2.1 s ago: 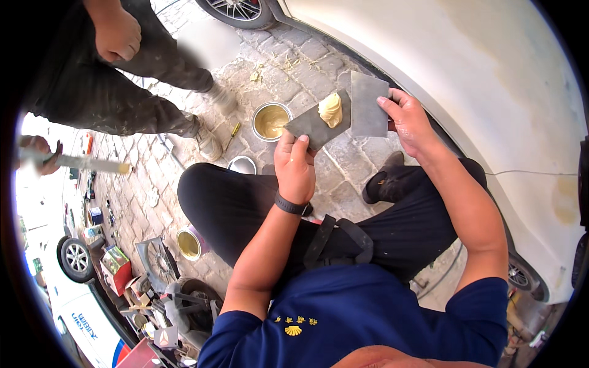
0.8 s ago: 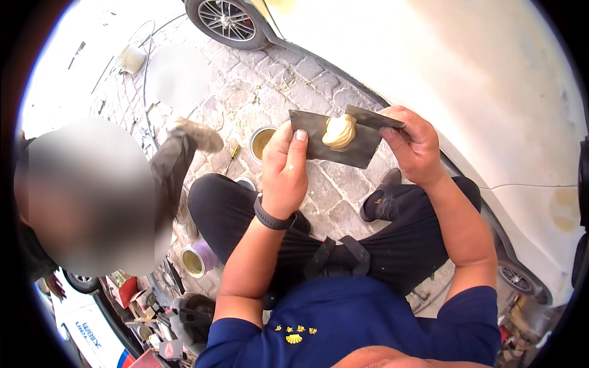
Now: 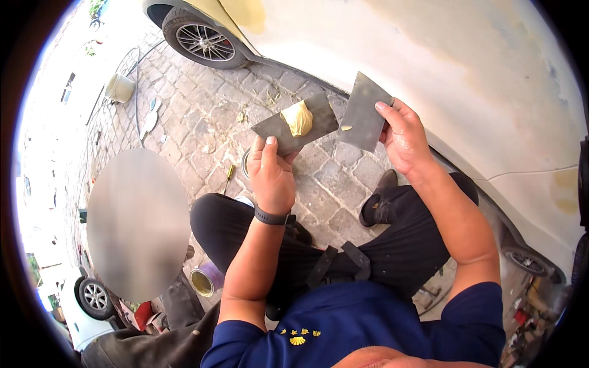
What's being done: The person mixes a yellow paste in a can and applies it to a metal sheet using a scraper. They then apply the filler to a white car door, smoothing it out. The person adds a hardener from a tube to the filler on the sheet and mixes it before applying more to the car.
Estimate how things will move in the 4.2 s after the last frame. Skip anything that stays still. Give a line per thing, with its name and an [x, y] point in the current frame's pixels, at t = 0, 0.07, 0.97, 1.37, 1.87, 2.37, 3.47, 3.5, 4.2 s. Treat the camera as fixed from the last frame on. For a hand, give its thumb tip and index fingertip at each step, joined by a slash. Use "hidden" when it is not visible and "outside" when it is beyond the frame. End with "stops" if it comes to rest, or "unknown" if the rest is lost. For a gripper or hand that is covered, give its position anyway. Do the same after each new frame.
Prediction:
rectangular gray metal scraper: [295, 124] [296, 126] [292, 126] [305, 138] [313, 152] [296, 148] [325, 158] [325, 155] [258, 123]
rectangular gray metal scraper: [364, 112] [362, 114] [350, 121] [343, 127] [370, 90] [334, 139] [360, 105] [356, 110] [484, 104]
left hand: [271, 140]/[275, 122] [271, 140]/[276, 122] [268, 140]/[274, 125] [299, 152]/[307, 140] [288, 150]/[299, 147] [266, 145]/[274, 139] [300, 157]/[309, 155] [295, 155]/[304, 150] [231, 140]/[236, 128]
right hand: [380, 104]/[372, 102] [378, 104]/[371, 102] [362, 112]/[355, 111] [353, 117]/[347, 115] [377, 98]/[374, 87] [337, 141]/[337, 133] [370, 110]/[364, 102] [369, 115]/[364, 106] [504, 112]/[504, 109]

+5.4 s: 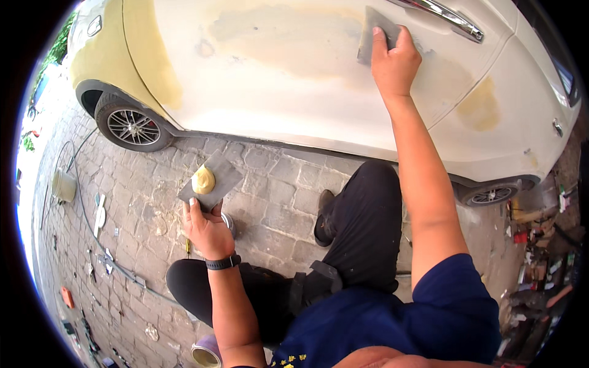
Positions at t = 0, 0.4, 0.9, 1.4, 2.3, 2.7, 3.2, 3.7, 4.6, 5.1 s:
rectangular gray metal scraper: [210, 181] [213, 183] [214, 185] [211, 185] [216, 187] [223, 184] [232, 185] [240, 181] [211, 181] [192, 186]
rectangular gray metal scraper: [376, 36] [288, 19] [281, 8] [246, 11] [258, 21] [331, 50] [442, 108] [438, 96] [290, 146] [312, 144]
left hand: [192, 202]/[194, 189] [194, 200]/[198, 189] [196, 201]/[200, 189] [193, 202]/[197, 190] [197, 202]/[200, 189] [200, 201]/[206, 191] [210, 197]/[212, 188] [220, 192]/[220, 184] [198, 196]/[200, 188] [176, 206]/[179, 195]
right hand: [375, 29]/[381, 30] [292, 28]/[299, 18] [284, 18]/[289, 8] [244, 28]/[252, 20] [261, 29]/[273, 25] [332, 52]/[348, 53] [448, 103]/[447, 108] [436, 91]/[436, 97] [290, 134]/[288, 136] [327, 145]/[324, 139]

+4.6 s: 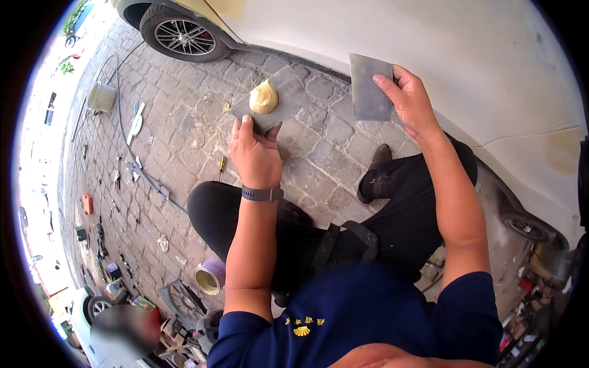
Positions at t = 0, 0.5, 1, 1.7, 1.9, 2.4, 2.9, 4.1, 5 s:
rectangular gray metal scraper: [264, 103] [240, 105] [196, 111] [211, 99] [207, 105] [228, 116] [280, 106] [333, 132] [298, 138]
rectangular gray metal scraper: [372, 87] [395, 93] [398, 169] [395, 192] [390, 188] [402, 201] [409, 105] [361, 74] [343, 88]
left hand: [244, 118]/[249, 109] [216, 125]/[222, 112] [184, 128]/[191, 115] [196, 119]/[203, 107] [193, 124]/[200, 111] [208, 133]/[214, 123] [255, 120]/[261, 107] [315, 131]/[311, 142] [261, 131]/[273, 129]
right hand: [376, 74]/[371, 75] [412, 102]/[410, 94] [400, 168]/[404, 166] [395, 188]/[393, 191] [392, 185]/[388, 187] [406, 197]/[402, 200] [423, 110]/[417, 84] [378, 67]/[369, 52] [368, 80]/[361, 94]

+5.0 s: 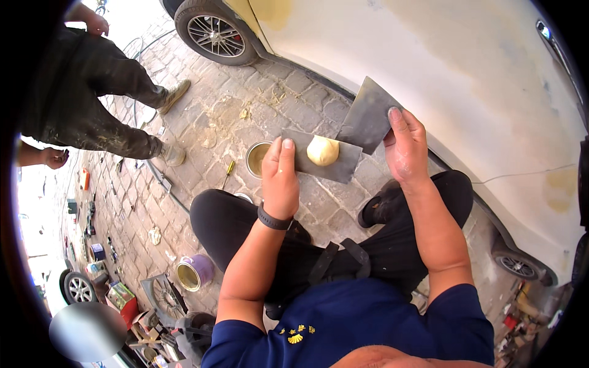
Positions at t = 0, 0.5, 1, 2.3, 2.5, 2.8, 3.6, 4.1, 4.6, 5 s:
rectangular gray metal scraper: [320, 155] [302, 147] [299, 143] [285, 122] [284, 121] [282, 120] [285, 118] [289, 115] [287, 115] [283, 116]
rectangular gray metal scraper: [369, 116] [364, 135] [360, 150] [351, 140] [351, 140] [350, 140] [427, 129] [428, 139] [430, 135] [419, 130]
left hand: [287, 142]/[297, 143] [273, 139]/[285, 133] [272, 141]/[283, 133] [259, 139]/[268, 132] [258, 139]/[267, 131] [255, 139]/[265, 130] [257, 137]/[268, 128] [260, 134]/[272, 126] [259, 134]/[269, 126] [256, 136]/[266, 129]
right hand: [391, 112]/[384, 123] [376, 128]/[369, 123] [371, 129]/[363, 130] [365, 125]/[358, 127] [365, 126]/[357, 127] [364, 126]/[356, 127] [436, 130]/[441, 125] [438, 142]/[443, 138] [438, 137]/[443, 135] [428, 126]/[434, 124]

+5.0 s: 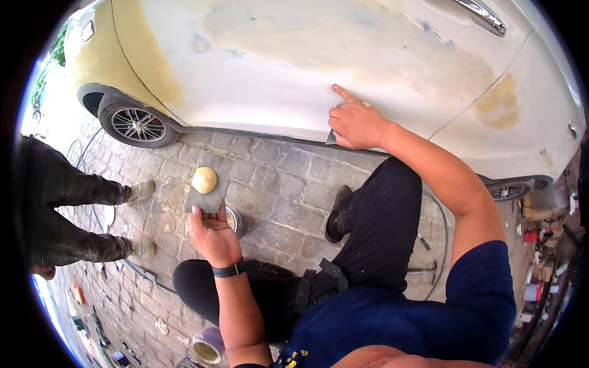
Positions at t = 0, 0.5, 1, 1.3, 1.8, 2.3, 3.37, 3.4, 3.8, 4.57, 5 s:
rectangular gray metal scraper: [207, 185] [205, 185] [141, 219] [135, 235] [133, 241] [145, 236] [220, 213] [220, 213] [206, 199] [204, 191] [219, 179]
rectangular gray metal scraper: [331, 138] [326, 140] [267, 179] [218, 214] [223, 226] [195, 195] [233, 186] [235, 185] [258, 157] [266, 166] [271, 156]
left hand: [193, 211]/[198, 202] [192, 211]/[196, 203] [140, 248]/[141, 237] [135, 266]/[132, 249] [133, 271]/[131, 254] [146, 251]/[147, 242] [191, 222]/[198, 212] [191, 221]/[198, 211] [183, 211]/[189, 201] [182, 205]/[186, 194] [201, 195]/[206, 186]
right hand: [339, 130]/[343, 125] [333, 133]/[339, 128] [267, 172]/[269, 163] [225, 207]/[220, 199] [227, 223]/[227, 222] [201, 187]/[201, 185] [251, 187]/[236, 186] [253, 188]/[238, 185] [274, 156]/[264, 155] [281, 158]/[277, 154] [275, 142]/[273, 142]

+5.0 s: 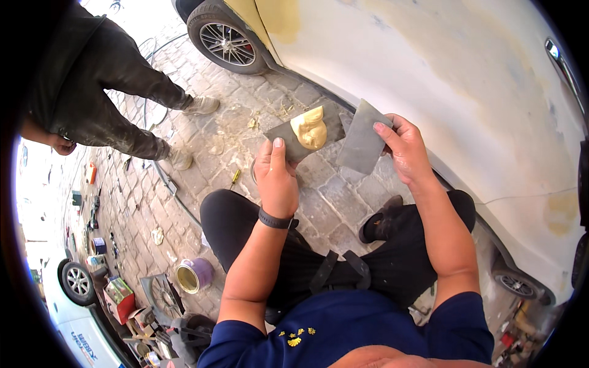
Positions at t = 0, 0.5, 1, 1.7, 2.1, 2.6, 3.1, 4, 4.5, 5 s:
rectangular gray metal scraper: [305, 133] [319, 157] [327, 170] [305, 137] [316, 157] [338, 167] [295, 139] [344, 167] [311, 154] [316, 141]
rectangular gray metal scraper: [365, 137] [352, 144] [361, 150] [363, 136] [353, 142] [366, 129] [381, 118] [400, 110] [368, 156] [351, 139]
left hand: [279, 140]/[287, 134] [317, 163]/[324, 169] [300, 158]/[304, 171] [281, 147]/[293, 139] [317, 166]/[321, 171] [312, 155]/[320, 166] [269, 146]/[280, 136] [320, 163]/[319, 176] [283, 150]/[294, 145] [303, 154]/[314, 142]
right hand: [377, 126]/[373, 125] [361, 130]/[357, 130] [367, 156]/[369, 146] [378, 121]/[373, 125] [361, 125]/[357, 128] [380, 133]/[379, 124] [396, 108]/[388, 109] [411, 112]/[404, 106] [368, 145]/[370, 144] [366, 125]/[364, 138]

